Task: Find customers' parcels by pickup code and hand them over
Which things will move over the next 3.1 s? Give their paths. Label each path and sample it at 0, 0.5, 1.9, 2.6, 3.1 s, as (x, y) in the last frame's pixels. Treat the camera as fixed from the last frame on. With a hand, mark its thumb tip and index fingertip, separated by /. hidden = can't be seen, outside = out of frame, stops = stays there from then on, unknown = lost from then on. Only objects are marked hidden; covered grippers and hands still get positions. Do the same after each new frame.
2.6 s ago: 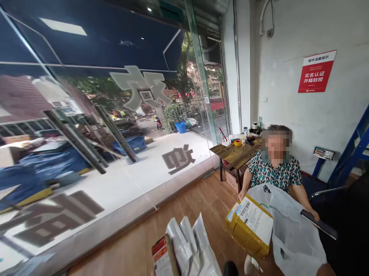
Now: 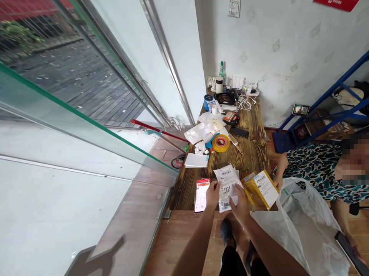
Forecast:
white mailer labeled 7019: (227, 181) (233, 198) (275, 209) (265, 239) (278, 245)
white mailer with barcode label: (227, 197) hidden (231, 185) (268, 229) (294, 235)
white mailer labeled 7004: (227, 205) (227, 205) (227, 205) (227, 205) (232, 196)
left hand: (220, 182)/(220, 186) (220, 200)/(214, 206) (225, 187)/(225, 190) (226, 208)/(226, 211) (226, 190)/(221, 196)
right hand: (233, 197)/(234, 186) (244, 200)/(244, 185) (285, 216)/(279, 196) (280, 233)/(273, 222) (299, 235)/(294, 230)

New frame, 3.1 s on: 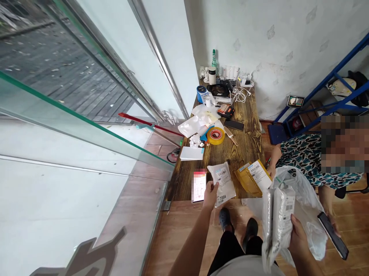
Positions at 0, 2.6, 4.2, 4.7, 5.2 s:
smartphone with red and white screen: (199, 186) (199, 186) (199, 186) (260, 228) outside
yellow parcel with large white label: (258, 176) (296, 198) hidden hidden hidden
yellow padded parcel with white label: (246, 179) (252, 176) (294, 193) (303, 210) hidden
left hand: (221, 180)/(216, 186) (252, 191)/(243, 164) unknown
right hand: (287, 217)/(284, 213) (279, 193)/(278, 192) (301, 202)/(302, 192) (295, 196)/(286, 202) outside

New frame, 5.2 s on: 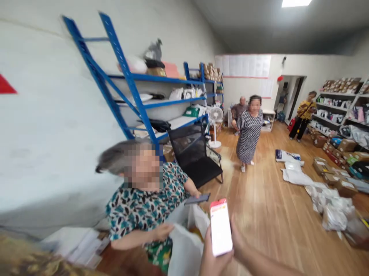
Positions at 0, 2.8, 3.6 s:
smartphone with red and white screen: (221, 227) (278, 135) (277, 135)
left hand: (219, 206)/(213, 197) (274, 134)/(271, 138) (274, 137)/(271, 137)
right hand: (227, 216)/(213, 222) (281, 129)/(277, 132) (278, 135)/(276, 133)

